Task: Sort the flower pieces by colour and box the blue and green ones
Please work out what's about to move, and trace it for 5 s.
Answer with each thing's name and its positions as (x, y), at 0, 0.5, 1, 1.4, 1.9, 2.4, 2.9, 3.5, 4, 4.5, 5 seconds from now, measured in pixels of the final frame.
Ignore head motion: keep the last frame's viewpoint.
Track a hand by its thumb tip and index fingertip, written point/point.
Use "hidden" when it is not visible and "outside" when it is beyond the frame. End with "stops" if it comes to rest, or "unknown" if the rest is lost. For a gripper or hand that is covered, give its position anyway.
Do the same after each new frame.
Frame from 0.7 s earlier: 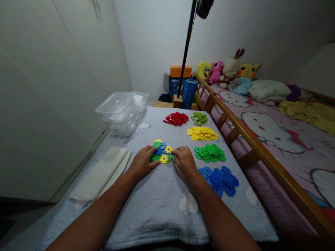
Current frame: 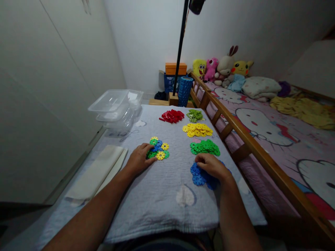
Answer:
green flower piece: (166, 154) (166, 154) (166, 155) (168, 155) (192, 145) (204, 145) hidden hidden hidden hidden hidden
yellow flower piece: (160, 155) (160, 155) (160, 155) (160, 155) (160, 155) (160, 155) (160, 155) (161, 153) (160, 153) (172, 146) (194, 128)
right hand: (200, 165)/(197, 166) (180, 161)/(177, 157) (165, 159)/(165, 153) (167, 158)/(166, 151) (190, 147)/(191, 142) (202, 148)/(202, 143) (185, 147)/(183, 143) (165, 160)/(165, 156) (162, 158)/(163, 154) (174, 150)/(172, 143) (194, 132)/(194, 128)

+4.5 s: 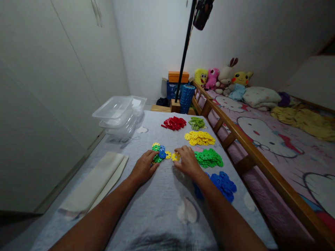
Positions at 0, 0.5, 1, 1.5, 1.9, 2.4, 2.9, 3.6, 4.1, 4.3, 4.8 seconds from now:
yellow flower piece: (176, 157) (197, 137) (198, 138) hidden hidden hidden hidden hidden hidden hidden hidden
dark blue flower piece: (162, 155) (162, 155) (162, 155) (162, 155) (163, 153) (181, 161) (193, 181) hidden hidden hidden hidden
yellow flower piece: (168, 155) (168, 155) (168, 155) (168, 155) (168, 155) (168, 155) (168, 155) (168, 157) (175, 152) (188, 139) (202, 134)
right hand: (176, 160)/(175, 152) (196, 141)/(196, 136) (198, 141)/(197, 136) (170, 154)/(169, 148) (165, 158)/(161, 154) (182, 160)/(179, 156) (195, 177)/(192, 177) (169, 162)/(169, 155) (174, 156)/(174, 150) (187, 142)/(187, 137) (202, 136)/(201, 133)

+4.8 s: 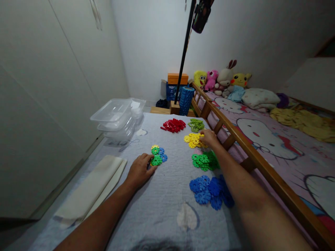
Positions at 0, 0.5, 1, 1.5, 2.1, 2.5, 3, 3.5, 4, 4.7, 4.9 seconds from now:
blue flower piece: (164, 158) (164, 158) (164, 157) (189, 149) (216, 176) (216, 179) (215, 177) hidden hidden hidden hidden
right hand: (202, 138)/(200, 135) (168, 157)/(166, 150) (164, 161)/(165, 155) (189, 153)/(188, 147) (216, 180)/(211, 172) (214, 181)/(211, 177) (213, 176)/(209, 176) (197, 153)/(193, 151) (193, 149)/(189, 148) (159, 165)/(156, 157) (157, 166)/(156, 157)

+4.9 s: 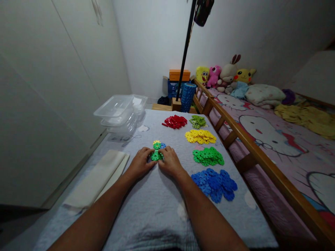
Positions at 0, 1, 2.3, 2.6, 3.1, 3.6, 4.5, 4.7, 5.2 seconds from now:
green flower piece: (158, 155) (159, 153) (219, 153) hidden hidden hidden hidden hidden hidden
green flower piece: hidden hidden (159, 155) (159, 155) (159, 155) (157, 157) (196, 153) (195, 153) hidden
right hand: (159, 160)/(157, 152) (159, 157)/(160, 151) (217, 152)/(215, 148) (196, 150)/(193, 146) (170, 163)/(168, 159) (156, 161)/(158, 154) (197, 157)/(195, 151) (196, 157)/(193, 150) (160, 163)/(156, 157)

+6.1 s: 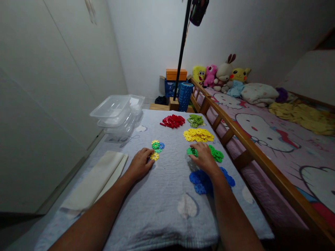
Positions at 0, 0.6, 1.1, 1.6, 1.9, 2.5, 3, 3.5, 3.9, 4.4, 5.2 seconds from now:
green flower piece: (155, 146) (155, 146) (155, 146) (155, 145) (156, 144) (194, 131) (194, 133) (197, 145) (198, 148) hidden hidden
blue flower piece: (161, 146) (161, 146) (161, 146) (161, 146) (161, 146) (161, 146) (161, 146) (161, 146) (161, 146) (161, 146) (185, 156)
right hand: (190, 154)/(189, 147) (195, 151)/(194, 149) (184, 149)/(183, 146) (155, 147)/(157, 142) (155, 146)/(158, 143) (192, 133)/(192, 129) (193, 135)/(193, 131) (197, 146)/(195, 143) (201, 147)/(198, 148) (171, 149)/(167, 147) (187, 160)/(183, 154)

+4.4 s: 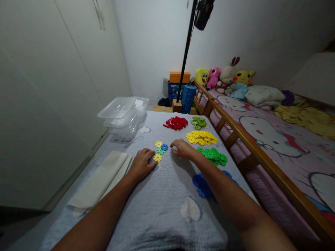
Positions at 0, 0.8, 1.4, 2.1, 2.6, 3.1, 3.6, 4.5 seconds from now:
blue flower piece: (164, 147) (188, 158) (210, 177) hidden hidden hidden hidden hidden
green flower piece: (161, 151) (161, 151) (161, 151) (161, 151) (160, 151) (162, 154) (182, 151) hidden
right hand: (174, 150)/(170, 148) (191, 162)/(186, 156) (212, 184)/(206, 175) (167, 155)/(163, 149) (163, 154)/(159, 149) (163, 158)/(160, 153) (181, 156)/(178, 150) (185, 153)/(183, 148)

